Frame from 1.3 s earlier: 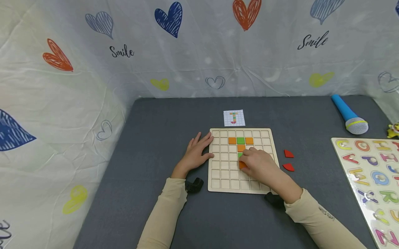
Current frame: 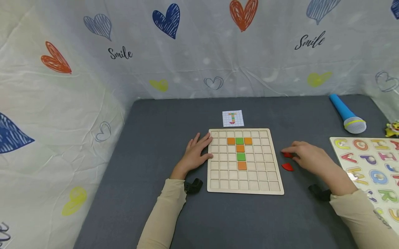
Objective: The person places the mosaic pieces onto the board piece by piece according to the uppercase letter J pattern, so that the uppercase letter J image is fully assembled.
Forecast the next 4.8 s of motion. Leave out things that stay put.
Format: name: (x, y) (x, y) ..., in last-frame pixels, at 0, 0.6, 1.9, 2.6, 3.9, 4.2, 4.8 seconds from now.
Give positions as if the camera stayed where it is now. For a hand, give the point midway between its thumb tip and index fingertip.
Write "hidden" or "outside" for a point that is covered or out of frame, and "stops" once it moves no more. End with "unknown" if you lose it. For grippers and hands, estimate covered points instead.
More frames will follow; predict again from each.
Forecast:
red quarter-circle mosaic tile: (287, 154) (287, 155) (271, 158) (247, 171) (242, 174) stops
right hand: (287, 156) (285, 158) (268, 160) (246, 173) (241, 176) (241, 175) (267, 165)

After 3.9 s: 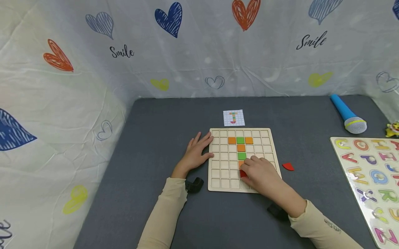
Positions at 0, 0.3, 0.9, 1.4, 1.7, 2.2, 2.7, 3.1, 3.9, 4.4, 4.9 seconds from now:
red quarter-circle mosaic tile: (288, 167) (288, 167) (288, 167) (288, 167) (288, 166) (288, 165) (275, 162) (260, 164) (239, 171) (237, 173) hidden
right hand: (242, 175) (242, 174) (268, 164) (287, 167) (286, 166) (285, 167) (274, 164) (258, 166) (238, 173) (234, 175) unknown

